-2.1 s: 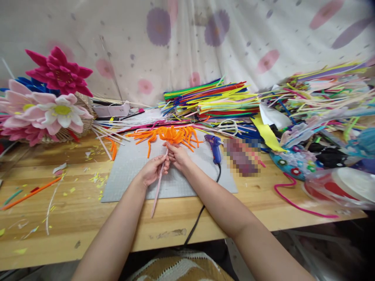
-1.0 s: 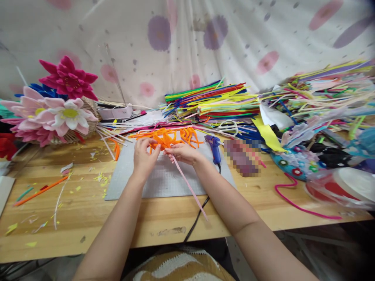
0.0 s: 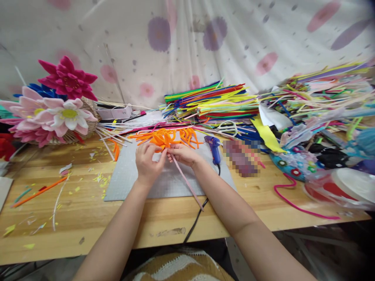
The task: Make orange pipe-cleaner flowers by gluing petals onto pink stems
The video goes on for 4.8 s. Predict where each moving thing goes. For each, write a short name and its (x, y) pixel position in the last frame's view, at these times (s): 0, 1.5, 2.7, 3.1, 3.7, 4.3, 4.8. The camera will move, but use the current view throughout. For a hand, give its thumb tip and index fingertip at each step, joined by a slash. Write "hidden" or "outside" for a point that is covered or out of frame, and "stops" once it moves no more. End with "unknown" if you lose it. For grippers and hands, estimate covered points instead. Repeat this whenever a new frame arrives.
orange pipe-cleaner flower with pink stem: (163, 142) (141, 132) (163, 142) stops
blue hot glue gun: (213, 147) (213, 147) (192, 152) (189, 153) stops
left hand: (164, 150)/(161, 152) (148, 136)/(146, 136) (170, 155)/(168, 148) (169, 154)/(161, 145) (172, 154)/(160, 147) stops
right hand: (165, 150)/(166, 153) (209, 167)/(215, 174) (186, 159)/(186, 157) (184, 159)/(183, 155) (183, 159)/(182, 151) stops

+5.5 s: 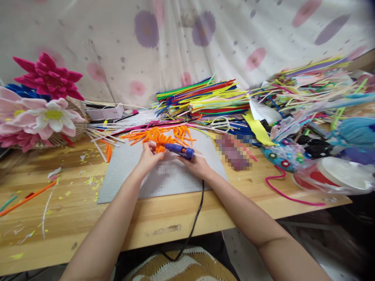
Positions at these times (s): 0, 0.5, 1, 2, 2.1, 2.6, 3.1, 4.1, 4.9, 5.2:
orange pipe-cleaner flower with pink stem: (157, 140) (157, 140) (157, 140) (158, 141) (158, 141) (158, 140) (158, 140) (151, 148) (153, 148) (150, 146)
blue hot glue gun: (182, 151) (182, 151) (181, 152) (182, 151) (182, 150) (186, 150) (189, 146) (215, 136) (210, 143) (210, 143)
left hand: (166, 153)/(154, 146) (166, 151)/(154, 147) (165, 150)/(154, 146) (162, 149)/(162, 147) (162, 149)/(163, 147) (160, 149)/(164, 145) (162, 148)/(165, 145) (156, 147)/(156, 151) (153, 153)/(155, 151) (150, 150)/(155, 149)
right hand: (177, 157)/(179, 153) (178, 157)/(179, 152) (178, 158)/(180, 155) (178, 157)/(179, 154) (178, 157)/(180, 153) (179, 157)/(180, 150) (181, 153)/(182, 155) (208, 138)/(211, 140) (208, 141)/(225, 129) (183, 144)/(185, 137)

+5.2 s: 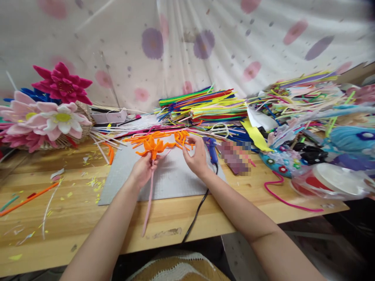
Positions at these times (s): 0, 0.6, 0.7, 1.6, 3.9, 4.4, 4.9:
orange pipe-cleaner flower with pink stem: (153, 149) (158, 148) (159, 148) (160, 146) (158, 146) (145, 146) (154, 148)
left hand: (152, 153)/(157, 152) (156, 152)/(157, 151) (157, 152)/(158, 151) (162, 148)/(159, 158) (160, 150)/(160, 160) (145, 153)/(144, 159) (154, 156)/(150, 161)
right hand: (185, 148)/(187, 141) (159, 151)/(158, 156) (160, 151)/(159, 156) (160, 153)/(161, 157) (160, 154)/(159, 156) (171, 148)/(170, 152) (162, 157)/(164, 157)

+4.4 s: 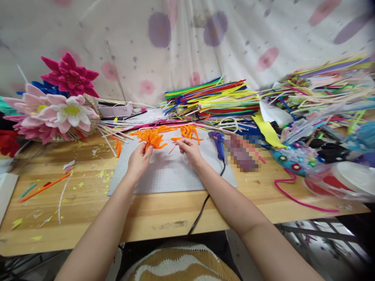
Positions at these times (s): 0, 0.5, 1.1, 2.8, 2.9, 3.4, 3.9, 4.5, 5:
orange pipe-cleaner flower with pink stem: (151, 140) (160, 142) (144, 140) hidden (152, 143) (163, 148) (147, 143) (160, 144) (160, 151)
left hand: (152, 146)/(150, 153) (160, 149)/(156, 155) (144, 147)/(140, 154) unknown
right hand: (177, 142)/(176, 146) (168, 151)/(170, 151) (189, 134)/(189, 139) (176, 144)/(176, 143) (175, 145)/(175, 141) (172, 151)/(172, 143) (178, 142)/(178, 142) (179, 145)/(178, 136) (175, 154)/(171, 149)

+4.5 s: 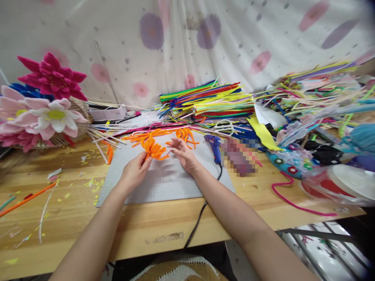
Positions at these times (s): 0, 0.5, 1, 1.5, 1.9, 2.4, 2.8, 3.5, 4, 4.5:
orange pipe-cleaner flower with pink stem: (154, 149) (154, 158) (155, 154) (156, 153) (159, 152) (161, 152) (163, 152) (165, 150) (150, 145) (145, 145)
left hand: (151, 158)/(147, 164) (149, 162)/(151, 162) (151, 160)/(148, 161) (152, 159)/(149, 163) (157, 159)/(156, 161) (155, 158)/(155, 163) (166, 158)/(165, 160) (169, 156)/(168, 158) (155, 152)/(155, 150) (147, 148)/(152, 146)
right hand: (174, 151)/(173, 141) (170, 161)/(165, 156) (161, 165)/(163, 153) (163, 166)/(163, 154) (165, 162)/(166, 151) (165, 163)/(165, 151) (168, 160)/(168, 148) (172, 157)/(172, 147) (170, 150)/(174, 148) (157, 164)/(159, 168)

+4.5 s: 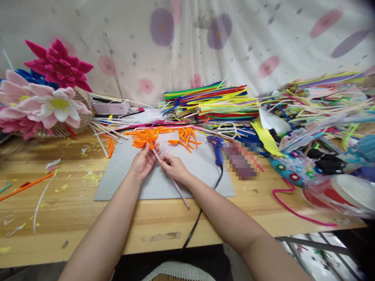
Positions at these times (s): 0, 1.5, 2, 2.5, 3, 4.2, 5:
orange pipe-cleaner flower with pink stem: (147, 140) (152, 140) (151, 140) (143, 138) (144, 135) (139, 135) (161, 141)
left hand: (149, 143)/(154, 142) (155, 142)/(159, 143) (152, 141)/(160, 143) (145, 140)/(151, 143) (144, 140)/(152, 134) (140, 139)/(144, 134) (159, 145)/(166, 148)
right hand: (158, 161)/(159, 165) (161, 156)/(164, 163) (159, 160)/(161, 164) (157, 165)/(157, 168) (160, 159)/(158, 166) (158, 160)/(156, 167) (171, 147)/(174, 144)

